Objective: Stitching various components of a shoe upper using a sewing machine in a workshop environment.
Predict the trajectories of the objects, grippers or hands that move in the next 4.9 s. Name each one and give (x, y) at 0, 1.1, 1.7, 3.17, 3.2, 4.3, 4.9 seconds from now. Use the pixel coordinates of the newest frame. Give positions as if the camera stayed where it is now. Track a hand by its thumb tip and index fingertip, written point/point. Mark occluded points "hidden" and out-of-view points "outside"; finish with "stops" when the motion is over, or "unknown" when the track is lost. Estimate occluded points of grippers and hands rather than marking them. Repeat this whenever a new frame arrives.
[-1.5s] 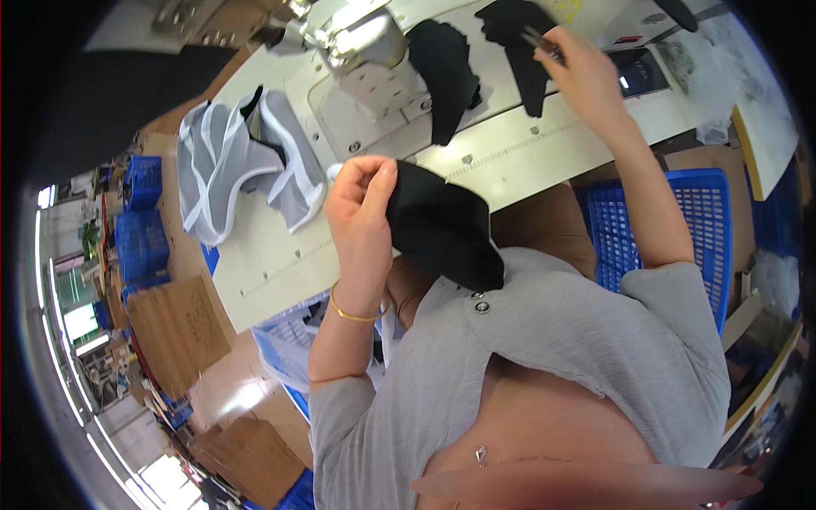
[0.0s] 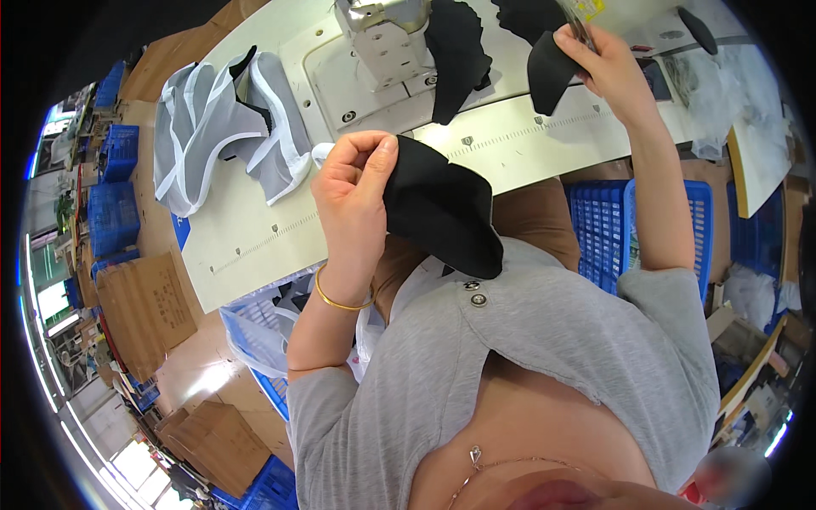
grey mesh shoe upper with black lining: (440, 210) (447, 224) (442, 219) (312, 139) (312, 140) (360, 161) (351, 160)
metal thread snips: (580, 31) (469, 152) (475, 146) (396, 45) (395, 46) (424, 68) (414, 65)
black fabric piece: (548, 73) (415, 192) (409, 191) (320, 48) (319, 49) (339, 29) (331, 24)
left hand: (388, 140)/(393, 138) (390, 151)/(389, 141) (385, 149)/(382, 139) (327, 8)/(324, 0) (331, 8)/(323, 3) (342, 72)/(364, 48) (336, 78)/(353, 45)
right hand: (557, 40)/(555, 42) (442, 171)/(449, 162) (434, 166)/(435, 155) (365, 48)/(383, 72) (364, 48)/(382, 71) (394, 77)/(384, 69) (386, 77)/(379, 70)

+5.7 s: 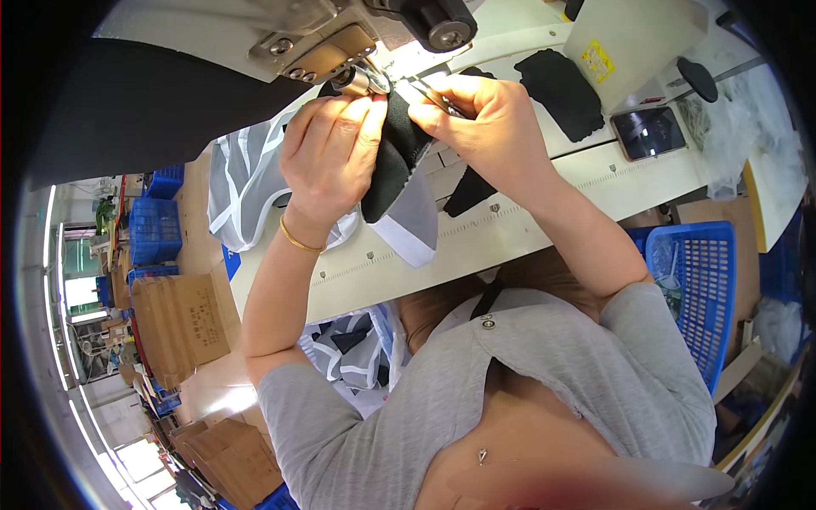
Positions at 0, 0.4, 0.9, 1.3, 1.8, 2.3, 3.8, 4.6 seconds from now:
grey mesh shoe upper with black lining: (398, 198) (396, 190) (392, 221) (425, 274) (427, 249) (425, 240) (419, 279) (383, 278)
metal thread snips: (437, 99) (446, 103) (423, 186) (534, 240) (489, 202) (505, 173) (485, 178) (486, 172)
black fabric piece: (398, 121) (356, 112) (358, 156) (423, 268) (437, 263) hidden hidden hidden
black fabric piece: (469, 193) (469, 193) (469, 193) (469, 193) (469, 193) (476, 196) (429, 255) (401, 257)
left hand: (370, 135)/(379, 103) (337, 115)/(336, 110) (374, 179)/(354, 149) (403, 266)/(412, 247) (393, 243)/(398, 236) (397, 227)/(389, 227) (412, 232)/(411, 228) (377, 208)/(383, 201)
right hand: (417, 114)/(428, 118) (423, 115)/(430, 106) (406, 188)/(402, 136) (492, 251)/(497, 204) (462, 225)/(470, 224) (501, 183)/(512, 170) (462, 205)/(468, 202) (454, 198)/(454, 189)

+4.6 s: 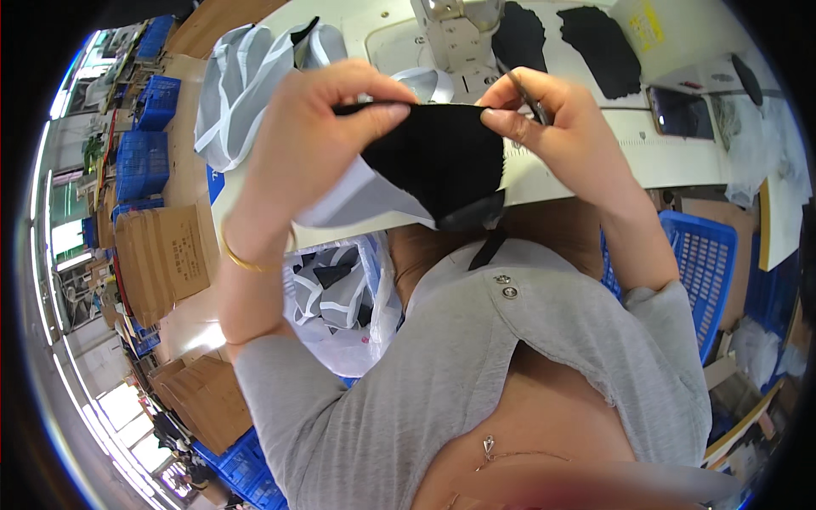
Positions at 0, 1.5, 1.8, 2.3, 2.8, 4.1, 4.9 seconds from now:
grey mesh shoe upper with black lining: (389, 198) (342, 74) (337, 19) (326, 10) (343, 10) (321, 3) (346, 38)
metal thread snips: (527, 97) (473, 59) (488, 53) (487, 50) (487, 63) (461, 38) (450, 101)
black fabric piece: (440, 150) (376, 22) outside outside outside outside (370, 22)
left hand: (393, 115)/(401, 108) outside (400, 52)/(413, 22) (414, 54)/(434, 13) (427, 70)/(441, 31) (408, 45)/(421, 6) outside
right hand: (486, 117)/(485, 109) (433, 47)/(443, 51) (446, 45)/(453, 48) (445, 48)/(443, 47) (446, 62)/(435, 63) (428, 50)/(413, 31) (435, 91)/(402, 59)

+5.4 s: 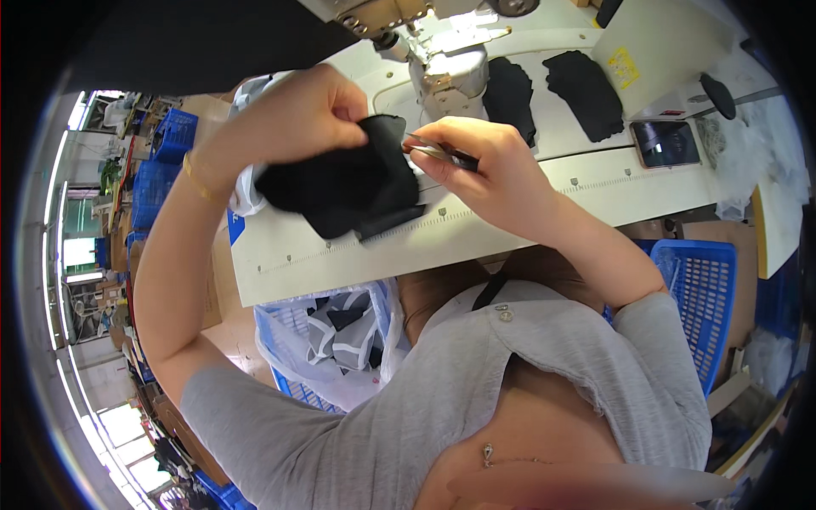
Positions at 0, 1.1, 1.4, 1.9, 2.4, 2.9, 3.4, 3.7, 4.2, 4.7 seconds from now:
grey mesh shoe upper with black lining: (331, 189) (490, 234) (472, 222) (462, 240) (482, 237) (467, 252) (465, 251) (456, 231) (418, 182) (421, 175)
metal thread snips: (446, 154) (506, 169) (556, 101) (493, 169) (502, 237) (496, 213) (503, 210) (503, 206) (493, 103) (495, 79)
left hand: (352, 139)/(333, 132) (475, 185)/(474, 148) (455, 176)/(449, 169) (452, 188)/(452, 176) (441, 180)/(444, 204) (434, 210)/(433, 204) (436, 206)/(431, 194) (436, 174)/(430, 172) (406, 71)/(407, 60) (403, 64)/(400, 52)
right hand: (422, 169)/(422, 148) (490, 189)/(491, 170) (514, 116)/(494, 95) (470, 195)/(468, 191) (493, 221)/(469, 215) (486, 206)/(474, 193) (482, 224)/(478, 204) (477, 216)/(482, 196) (450, 110)/(470, 124) (453, 91)/(473, 107)

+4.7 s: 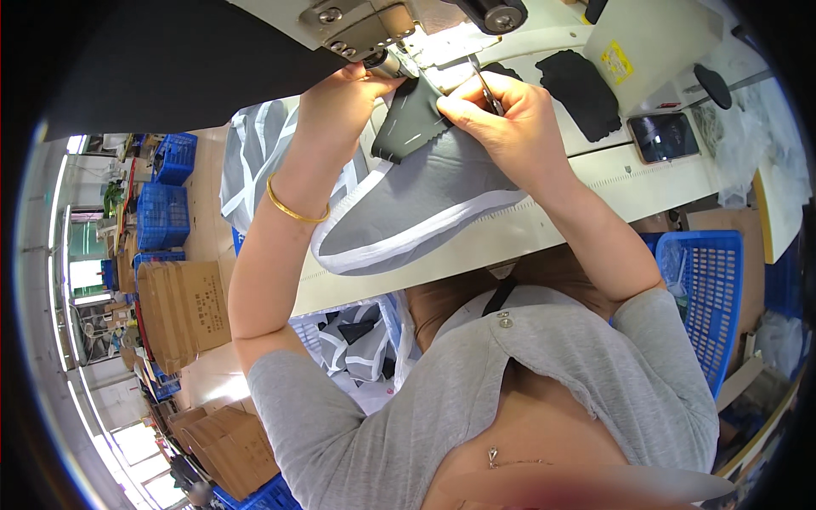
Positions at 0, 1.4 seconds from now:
metal thread snips: (487, 89) (495, 108)
left hand: (395, 80)/(390, 67) (398, 113)/(390, 120)

